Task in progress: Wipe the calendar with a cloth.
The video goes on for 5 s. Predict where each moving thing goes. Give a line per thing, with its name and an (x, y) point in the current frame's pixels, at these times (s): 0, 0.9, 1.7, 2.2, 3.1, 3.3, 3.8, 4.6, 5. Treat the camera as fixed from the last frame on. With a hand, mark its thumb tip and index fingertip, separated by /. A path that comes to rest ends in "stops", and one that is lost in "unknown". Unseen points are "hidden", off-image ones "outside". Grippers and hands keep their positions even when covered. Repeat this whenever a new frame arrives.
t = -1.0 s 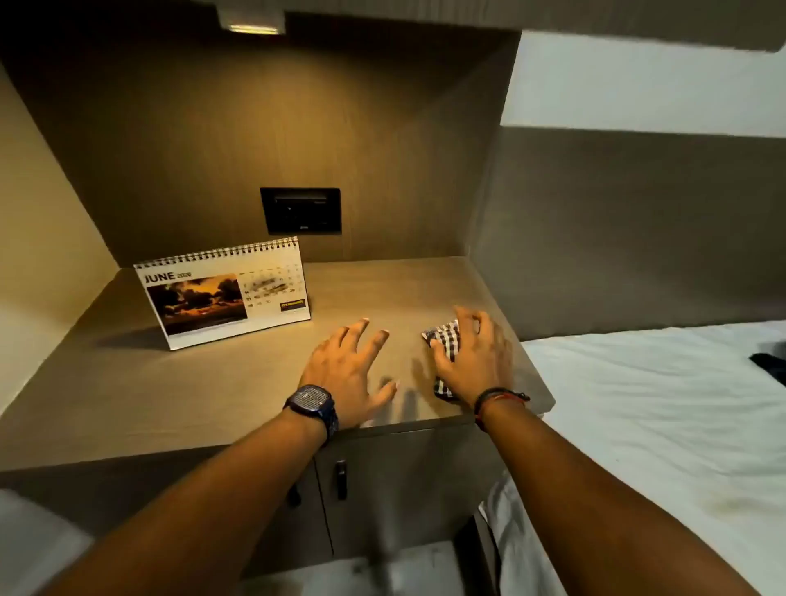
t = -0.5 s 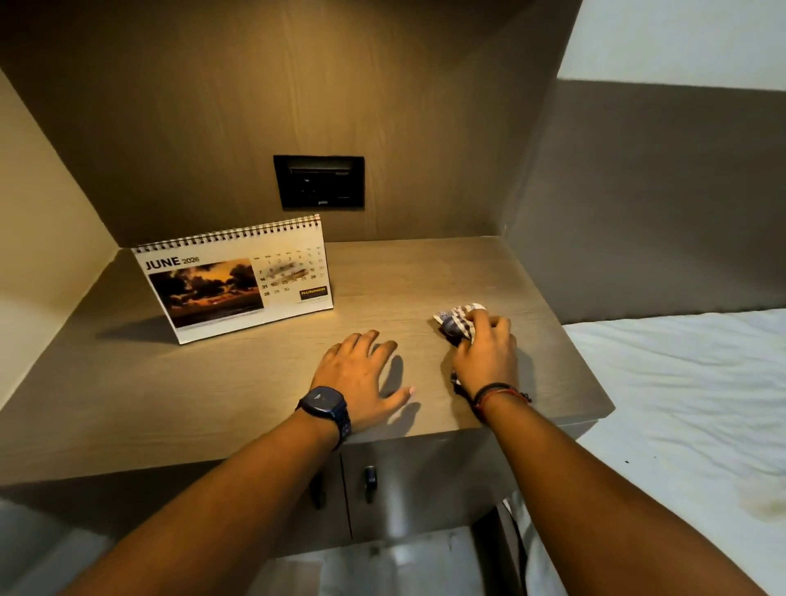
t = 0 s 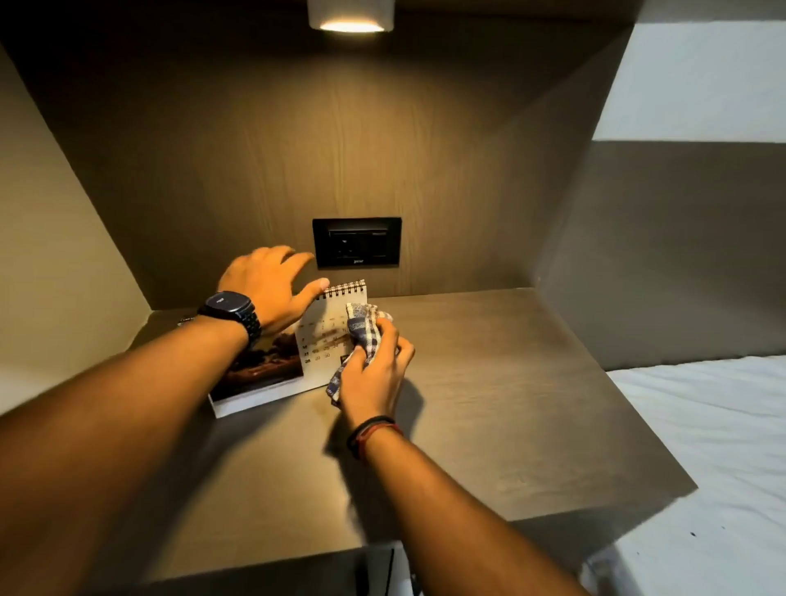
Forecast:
checkered cloth: (359, 344) (294, 381) (287, 385) (287, 387) (301, 379) (304, 363) (289, 383) (332, 381) (519, 380)
left hand: (323, 279)/(307, 254) (328, 299)/(325, 275) (328, 308)/(327, 272) (324, 313)/(325, 271) (320, 302)/(324, 275) (320, 298)/(323, 275) (321, 300)/(325, 277) (330, 313)/(322, 257) (453, 393)/(440, 333)
right hand: (361, 352)/(378, 314) (308, 379)/(321, 344) (302, 381)/(311, 347) (305, 382)/(315, 349) (315, 383)/(326, 349) (314, 368)/(328, 336) (302, 380)/(306, 346) (348, 384)/(333, 353) (529, 387)/(517, 360)

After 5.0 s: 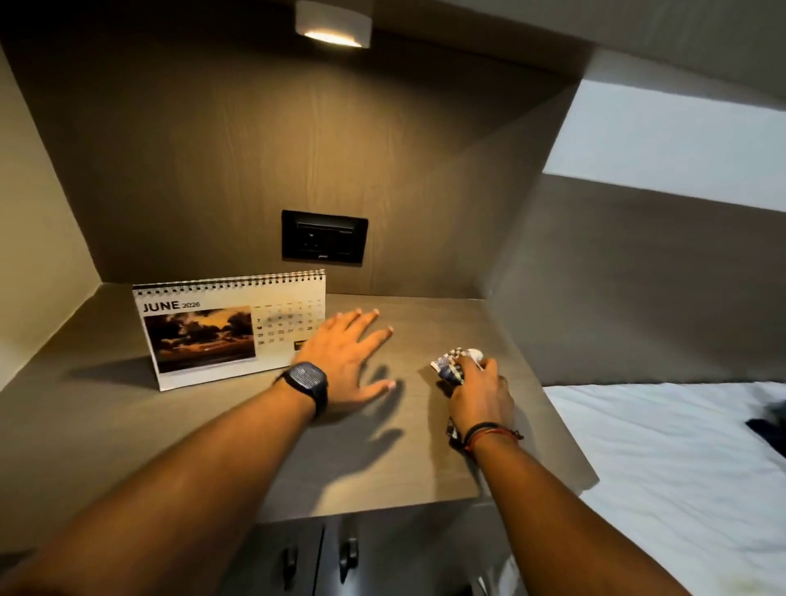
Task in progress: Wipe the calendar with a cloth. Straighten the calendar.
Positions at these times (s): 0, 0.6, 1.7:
checkered cloth: (456, 375) (459, 391) (469, 406)
spiral-bound desk calendar: (233, 328) (233, 328) (223, 308)
left hand: (394, 381)/(390, 327) (429, 436)/(412, 378) (175, 271)/(154, 289)
right hand: (466, 384)/(458, 359) (437, 398)/(462, 364) (264, 279)/(310, 279)

